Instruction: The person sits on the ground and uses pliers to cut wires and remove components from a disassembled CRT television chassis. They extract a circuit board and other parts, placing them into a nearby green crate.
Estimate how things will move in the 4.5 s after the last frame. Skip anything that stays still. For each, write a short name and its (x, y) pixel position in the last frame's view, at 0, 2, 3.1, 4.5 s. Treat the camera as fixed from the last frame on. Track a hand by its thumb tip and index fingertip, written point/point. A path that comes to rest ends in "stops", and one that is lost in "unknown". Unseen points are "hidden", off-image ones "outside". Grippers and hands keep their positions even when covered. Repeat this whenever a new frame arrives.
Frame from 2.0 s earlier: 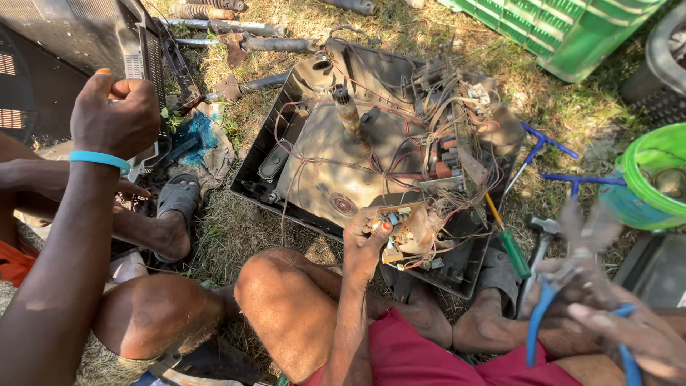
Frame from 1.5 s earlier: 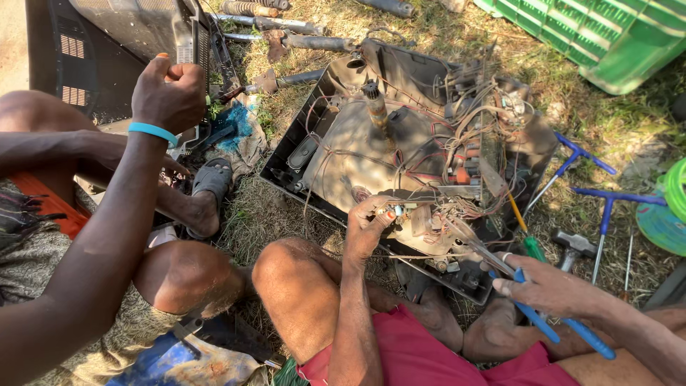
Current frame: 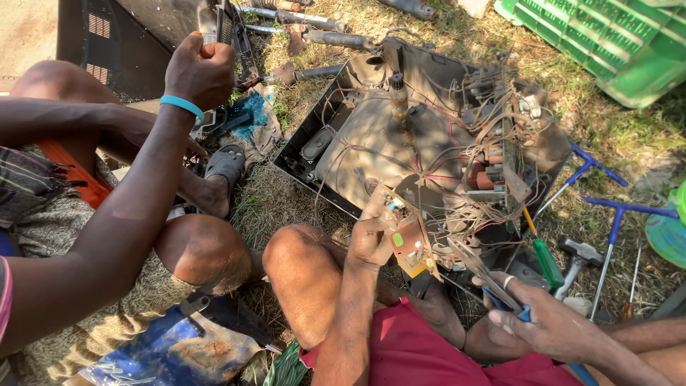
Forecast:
blue-handled cutting pliers: (504, 297) (521, 239) stops
small tan circuit board: (409, 238) (400, 216) (441, 172) (408, 182)
left hand: (386, 218)/(396, 184) (208, 60)/(221, 64) (197, 48)/(195, 57) (337, 106)/(346, 117)
right hand: (492, 316)/(480, 282) (424, 204)/(424, 204) (462, 180)/(454, 188) (445, 252)/(439, 251)

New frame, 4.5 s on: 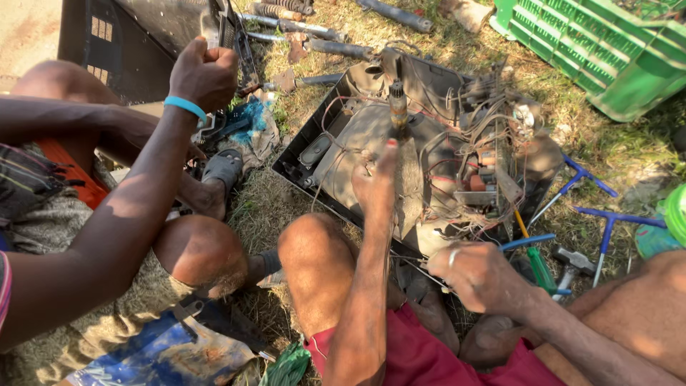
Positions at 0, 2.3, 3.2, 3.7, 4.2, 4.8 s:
small tan circuit board: (405, 191) (412, 197) (377, 191) (401, 206) (399, 220) (349, 241)
left hand: (337, 114)/(345, 126) (341, 131)/(349, 140) (323, 162)/(339, 158) (378, 196)/(375, 184) (397, 217)/(421, 208) (377, 278)/(377, 242)
right hand: (441, 260)/(435, 259) (455, 298)/(455, 302) (440, 252)/(433, 232) (432, 230)/(427, 225) (446, 246)/(438, 240) (491, 189)/(486, 186)

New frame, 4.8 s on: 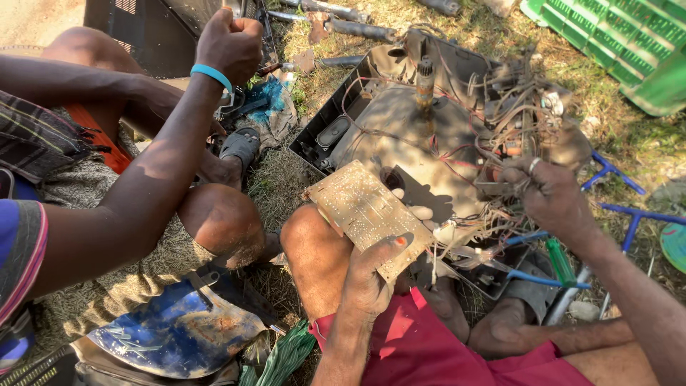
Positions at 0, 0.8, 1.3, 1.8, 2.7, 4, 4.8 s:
small tan circuit board: (370, 218) (393, 184) (384, 182) (408, 165) (320, 174) (614, 255) outside
left hand: (397, 255)/(398, 220) (436, 213)/(438, 191) (418, 211)/(422, 185) (309, 67)/(317, 79) (228, 33)/(230, 34) outside outside
right hand: (518, 174)/(512, 171) (483, 211)/(469, 189) (492, 194)/(481, 186) (483, 199)/(488, 190) (581, 176)/(595, 182) (461, 252)/(465, 249) (532, 190)/(525, 189)

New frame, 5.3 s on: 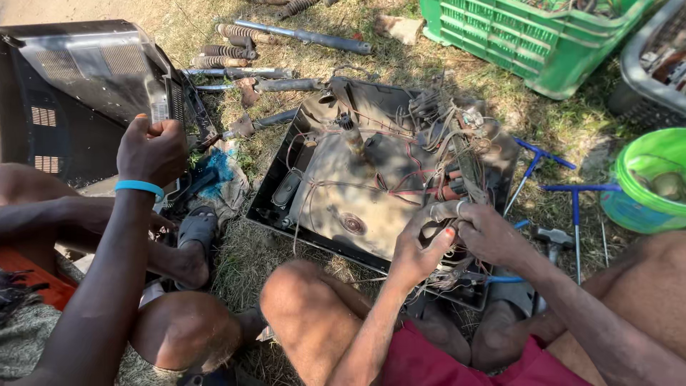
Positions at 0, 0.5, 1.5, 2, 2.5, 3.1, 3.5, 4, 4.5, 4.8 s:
blue-handled cutting pliers: (485, 274) (485, 274) (555, 286) (542, 222) (501, 203) (499, 203) (511, 233) (511, 233) (511, 233) hidden
large green circuit board with wires: (461, 161) (461, 161) (461, 161) (472, 175) (476, 168) (468, 177) (478, 164) (464, 141) (476, 150) (489, 160)
left hand: (442, 229)/(441, 213) (431, 174)/(437, 164) (447, 163)/(446, 165) (444, 171)/(443, 160) (268, 119)/(269, 116) (152, 132)/(145, 135) (153, 128)/(146, 129) (143, 127)/(137, 131) stops
right hand: (462, 226)/(438, 211) (522, 194)/(513, 189) (599, 297)/(608, 290) (553, 235)/(550, 233) (484, 184)/(483, 192) (484, 182)/(483, 190) (515, 165)/(513, 165) (541, 133)/(529, 134) (522, 167)/(514, 171) (535, 181)/(527, 183)

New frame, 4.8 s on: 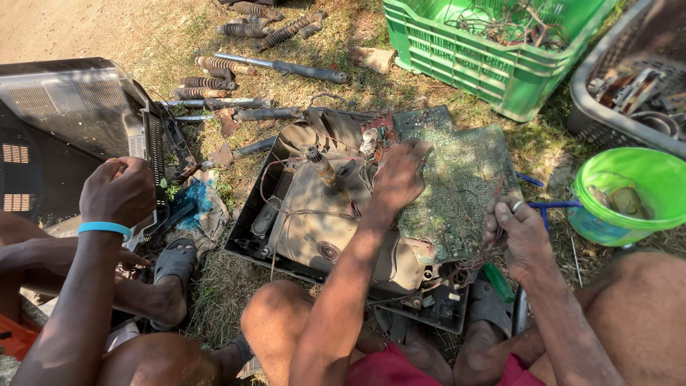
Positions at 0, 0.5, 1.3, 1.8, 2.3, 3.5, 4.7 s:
large green circuit board with wires: (452, 188) (453, 196) (445, 195) (443, 194) (441, 198) (455, 189) (453, 186)
left hand: (113, 165)/(107, 170) (108, 166)/(102, 168) (109, 178)/(104, 169) (109, 170)/(103, 168) (115, 172)/(107, 168) (103, 168)/(100, 172) (409, 148)/(415, 154)
right hand: (499, 204)/(492, 207) (508, 218)/(500, 221) (509, 219)/(499, 222) (430, 201)/(439, 188) (467, 169)/(459, 172) (440, 190)/(440, 183) (452, 178)/(450, 187)

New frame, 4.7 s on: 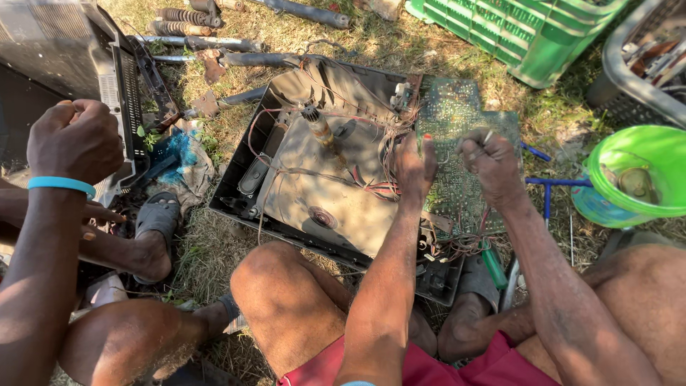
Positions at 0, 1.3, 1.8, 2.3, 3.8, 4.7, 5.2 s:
large green circuit board with wires: (467, 159) (465, 159) (467, 158) (471, 157) (466, 155) (463, 157) (483, 154)
left hand: (425, 111)/(429, 119) (434, 134)/(432, 134) (450, 140)/(433, 138) (453, 145)/(421, 128) (453, 138)/(430, 129) (435, 168)/(411, 159) (452, 151)/(432, 141)
right hand: (466, 149)/(462, 160) (455, 168)/(470, 171) (465, 162)/(467, 161) (459, 157)/(456, 160) (518, 159)/(510, 166) (512, 154)/(516, 135) (527, 163)/(528, 160)

